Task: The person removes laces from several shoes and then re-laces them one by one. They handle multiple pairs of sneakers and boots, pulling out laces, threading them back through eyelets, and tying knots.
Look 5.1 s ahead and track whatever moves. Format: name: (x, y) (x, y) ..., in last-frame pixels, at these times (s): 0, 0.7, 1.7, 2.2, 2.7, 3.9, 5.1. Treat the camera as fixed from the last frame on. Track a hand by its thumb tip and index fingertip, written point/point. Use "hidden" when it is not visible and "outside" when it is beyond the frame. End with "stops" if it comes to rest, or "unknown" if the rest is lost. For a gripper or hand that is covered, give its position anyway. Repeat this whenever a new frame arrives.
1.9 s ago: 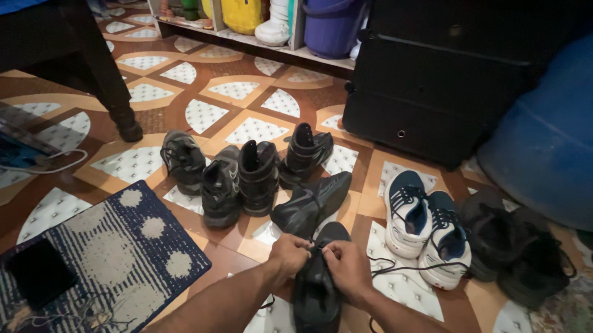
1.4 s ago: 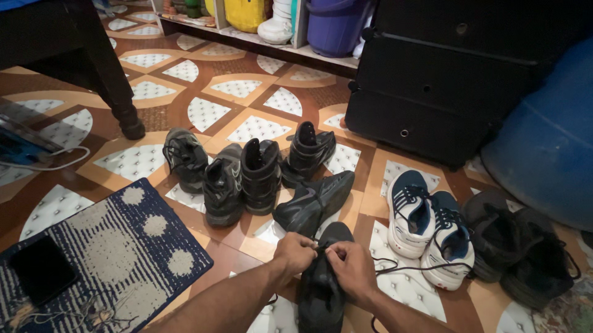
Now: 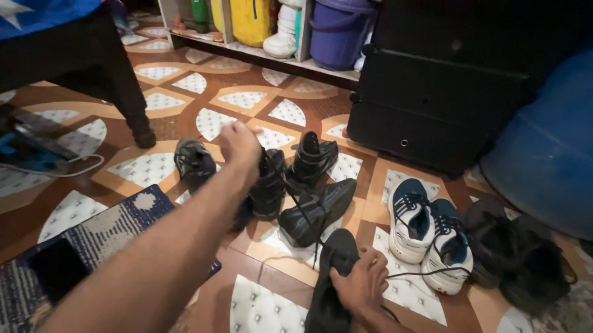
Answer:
black low-top sneaker: (330, 282) (334, 286) (336, 290) (348, 299) (350, 300) (340, 298) (338, 288)
black shoelace: (298, 208) (219, 166) (395, 273) (288, 262) (294, 264) (288, 264) (394, 270)
left hand: (236, 121)/(244, 125) (219, 121)/(204, 115) (338, 234)/(341, 228) (346, 260)/(341, 249) (346, 259)/(346, 251) (346, 266)/(343, 256) (327, 257)/(317, 268)
right hand: (333, 272)/(366, 247) (335, 274)/(360, 265) (341, 283)/(358, 267) (369, 277)/(358, 269) (370, 284)/(358, 272) (362, 265)/(361, 268) (574, 167)/(566, 173)

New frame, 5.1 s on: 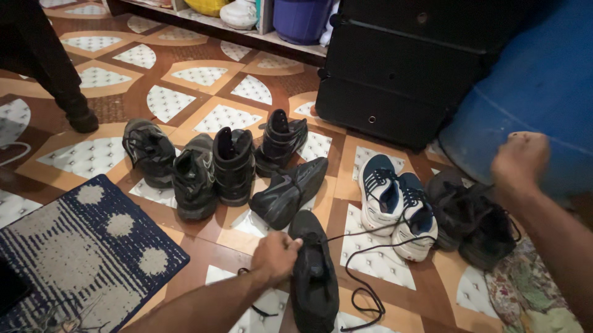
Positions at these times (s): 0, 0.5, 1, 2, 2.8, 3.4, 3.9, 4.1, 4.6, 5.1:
black low-top sneaker: (313, 270) (323, 269) (325, 278) (323, 280) (317, 266) (315, 266) (319, 263) (318, 263) (319, 267) (321, 268)
black shoelace: (366, 246) (355, 246) (354, 268) (372, 250) (304, 227) (281, 225) (299, 225) (305, 226) (285, 202) (277, 247)
left hand: (301, 240)/(291, 251) (268, 231)/(252, 226) (334, 264)/(310, 249) (316, 246)/(317, 244) (288, 205)/(286, 207) (192, 153)/(192, 154) (283, 217)/(288, 203) (303, 231)/(294, 222) (216, 99)/(214, 121) (221, 98)/(217, 111)
right hand: (527, 137)/(520, 144) (534, 188)/(528, 185) (351, 237)/(349, 238) (325, 243)/(330, 249) (330, 263)/(359, 237) (332, 266)/(351, 244) (335, 262)/(351, 246) (336, 262)/(352, 246) (334, 264)/(348, 247) (329, 262)/(346, 251)

